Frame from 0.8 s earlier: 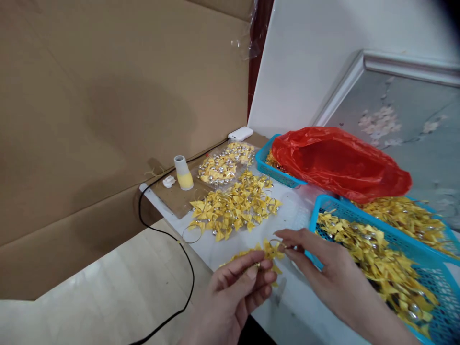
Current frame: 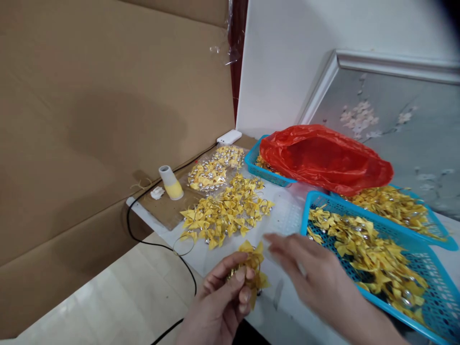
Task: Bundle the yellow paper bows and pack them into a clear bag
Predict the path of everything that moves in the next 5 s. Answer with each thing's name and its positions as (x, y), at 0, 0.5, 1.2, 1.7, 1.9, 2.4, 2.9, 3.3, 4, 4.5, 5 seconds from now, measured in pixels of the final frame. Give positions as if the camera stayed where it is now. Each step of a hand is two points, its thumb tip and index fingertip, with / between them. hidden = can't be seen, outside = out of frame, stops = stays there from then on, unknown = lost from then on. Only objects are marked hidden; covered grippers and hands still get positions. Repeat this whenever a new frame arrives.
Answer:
bundle of yellow bows: (249, 270) (238, 267) (252, 267) (249, 272) (247, 267) (244, 273) (253, 271) (248, 270) (235, 275) (245, 270) (241, 282)
yellow bow with ring: hidden (269, 209) (256, 252) hidden hidden hidden hidden hidden hidden hidden hidden
yellow bow with ring: hidden hidden hidden hidden hidden (258, 220) (267, 260) hidden hidden hidden hidden
yellow bow with ring: hidden hidden hidden hidden hidden hidden hidden hidden (249, 233) (262, 276) hidden
left hand: (249, 271)/(246, 257) (242, 276)/(246, 267) (255, 272)/(258, 253) (263, 275)/(259, 252) (254, 269)/(251, 250) (249, 281)/(250, 271) (255, 277)/(257, 259) (253, 276)/(253, 257) (238, 287)/(236, 275) (246, 276)/(248, 256) (254, 286)/(252, 261)
right hand: (280, 247)/(261, 234) (272, 204)/(272, 205) (280, 262)/(256, 269) (280, 286)/(244, 253) (276, 287)/(244, 253) (270, 218)/(264, 224) (272, 253)/(267, 259) (270, 294)/(247, 272) (257, 224)/(248, 223) (274, 267)/(247, 270) (266, 284)/(234, 267)

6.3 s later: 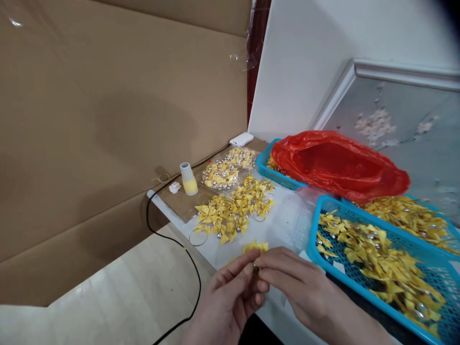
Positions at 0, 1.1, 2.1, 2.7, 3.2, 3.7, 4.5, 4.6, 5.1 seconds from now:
bundle of yellow bows: (253, 259) (247, 265) (254, 263) (256, 265) (251, 269) (249, 273) (250, 266) (250, 266) (257, 272)
yellow bow with ring: hidden (265, 218) (271, 246) (276, 257) hidden hidden hidden hidden hidden
yellow bow with ring: hidden hidden (264, 220) (264, 220) (264, 220) (264, 235) (265, 272) hidden hidden
left hand: (258, 267)/(262, 254) (253, 267)/(255, 260) (256, 267)/(261, 260) (260, 269)/(265, 259) (265, 274)/(263, 258) (255, 278)/(254, 268) (258, 271)/(258, 262) (259, 271)/(259, 261) (260, 275)/(257, 262)
right hand: (275, 277)/(255, 287) (270, 219)/(269, 223) (289, 248)/(271, 243) (290, 259)/(271, 241) (276, 273)/(255, 245) (263, 228)/(259, 233) (273, 294)/(263, 289) (273, 296)/(263, 293) (274, 252)/(267, 259)

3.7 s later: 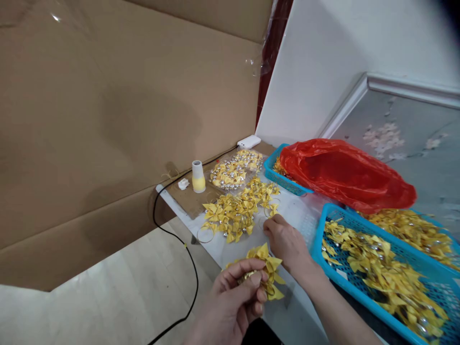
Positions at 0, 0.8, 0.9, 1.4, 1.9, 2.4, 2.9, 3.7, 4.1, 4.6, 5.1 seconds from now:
bundle of yellow bows: (259, 269) (259, 263) (260, 263) (266, 269) (260, 270) (258, 263) (262, 264) (262, 264) (258, 254) (259, 254) (255, 269)
yellow bow with ring: (275, 234) (277, 268) hidden hidden hidden hidden hidden hidden hidden hidden hidden
yellow bow with ring: hidden hidden hidden (275, 209) (276, 231) (278, 261) hidden hidden hidden hidden hidden
yellow bow with ring: hidden hidden hidden hidden hidden (267, 206) (267, 206) (267, 216) (277, 252) hidden hidden
left hand: (265, 274)/(263, 265) (268, 268)/(266, 260) (269, 268)/(267, 259) (269, 272)/(265, 260) (271, 273)/(267, 267) (265, 265)/(262, 254) (264, 265)/(260, 254) (266, 265)/(268, 258) (268, 262)/(268, 249) (267, 261)/(263, 248) (260, 273)/(259, 265)
right hand: (269, 228)/(264, 234) (284, 290)/(271, 286) (284, 292)/(271, 290) (282, 251)/(274, 258) (269, 215)/(269, 218) (290, 274)/(271, 277) (285, 247)/(275, 251) (276, 223)/(275, 224) (287, 258)/(274, 256) (277, 276)/(261, 270) (246, 215)/(250, 220)

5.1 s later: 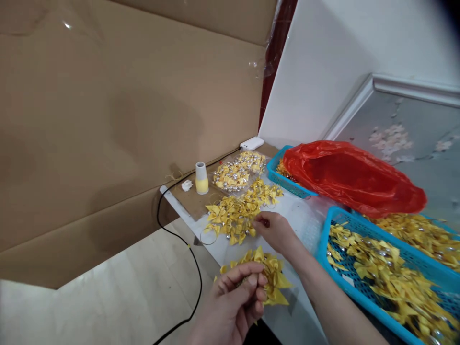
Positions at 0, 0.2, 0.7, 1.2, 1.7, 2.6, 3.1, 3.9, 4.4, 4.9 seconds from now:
bundle of yellow bows: (259, 272) (256, 271) (263, 270) (266, 269) (269, 276) (271, 271) (268, 270) (262, 267) (259, 284) (256, 277)
yellow bow with ring: (252, 229) (262, 227) (290, 232) (285, 283) hidden hidden hidden hidden hidden hidden
yellow bow with ring: hidden hidden (269, 239) (269, 239) (273, 241) (295, 256) (306, 265) hidden hidden hidden
yellow bow with ring: hidden hidden hidden hidden hidden hidden hidden hidden (241, 232) (277, 231)
left hand: (264, 276)/(262, 268) (262, 275)/(262, 267) (267, 274)/(270, 264) (274, 271)/(275, 262) (279, 276)/(272, 258) (278, 273)/(279, 265) (270, 268)/(279, 262) (279, 272)/(275, 258) (266, 287)/(265, 278) (266, 279)/(266, 272)
right hand: (249, 217)/(254, 222) (262, 217)/(265, 224) (292, 222)/(290, 227) (294, 269)/(287, 287) (285, 245)/(277, 248) (303, 245)/(293, 248) (306, 256)/(306, 267) (294, 297)/(271, 267) (248, 220)/(252, 227) (281, 222)/(283, 232)

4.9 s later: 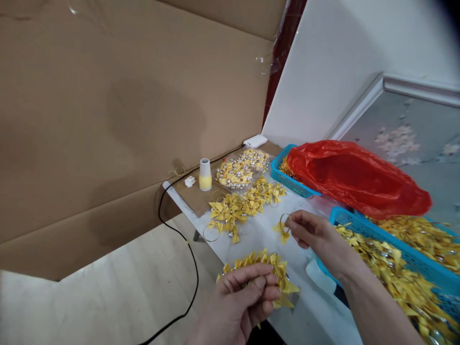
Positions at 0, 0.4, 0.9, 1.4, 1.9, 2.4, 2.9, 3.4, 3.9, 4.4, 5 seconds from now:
bundle of yellow bows: (262, 274) (267, 267) (265, 283) (265, 278) (264, 274) (268, 283) (256, 271) (262, 266) (262, 278) (252, 273) (254, 280)
yellow bow with ring: (282, 229) (306, 287) hidden hidden hidden hidden hidden hidden hidden hidden hidden
yellow bow with ring: (234, 235) (234, 235) (234, 235) (234, 235) (234, 235) (234, 235) (273, 233) (286, 260) hidden hidden hidden
left hand: (272, 277)/(272, 270) (276, 273)/(276, 264) (289, 285)/(283, 272) (285, 284)/(280, 271) (281, 278)/(278, 269) (275, 284)/(265, 259) (267, 278)/(270, 271) (271, 273)/(274, 262) (283, 279)/(278, 269) (267, 275)/(260, 261) (261, 284)/(264, 286)
right hand: (286, 220)/(288, 230) (326, 285)/(309, 299) (280, 282)/(280, 286) (284, 276)/(271, 278) (310, 306)/(261, 269) (253, 225)/(253, 228) (277, 225)/(274, 230) (319, 275)/(285, 274) (298, 290)/(259, 267) (271, 268)/(252, 252) (247, 234)/(242, 240)

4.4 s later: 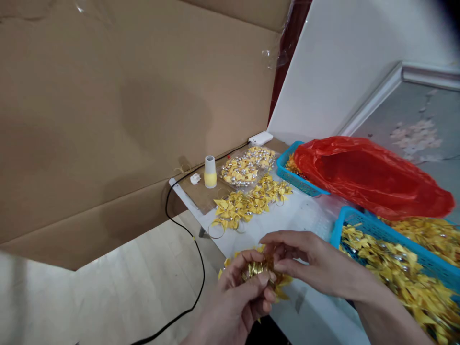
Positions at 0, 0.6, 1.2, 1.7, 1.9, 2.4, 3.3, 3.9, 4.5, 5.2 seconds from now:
bundle of yellow bows: (256, 270) (258, 278) (255, 263) (255, 270) (261, 277) (252, 263) (270, 263) (244, 295) (260, 272) (271, 271)
yellow bow with ring: (245, 217) (246, 223) (279, 260) hidden hidden hidden hidden hidden hidden hidden
yellow bow with ring: hidden hidden (239, 225) (239, 225) (239, 225) (274, 231) (292, 256) hidden hidden hidden
yellow bow with ring: (218, 225) (218, 225) (218, 225) (218, 225) (218, 225) (218, 225) (218, 225) (215, 230) (275, 235) (295, 278)
left hand: (272, 273)/(265, 259) (266, 282)/(268, 284) (263, 266)/(270, 261) (273, 277)/(266, 257) (273, 288)/(269, 272) (262, 271)/(268, 261) (285, 269)/(282, 253) (284, 294)/(288, 298) (276, 277)/(280, 272) (291, 278)/(295, 269)
right hand: (276, 266)/(257, 250) (251, 231)/(246, 237) (289, 262)/(280, 272) (279, 276)/(276, 290) (264, 233)/(254, 230) (278, 224)/(275, 228) (304, 277)/(283, 269) (214, 254)/(211, 251) (298, 238)/(276, 240) (310, 280)/(283, 275)

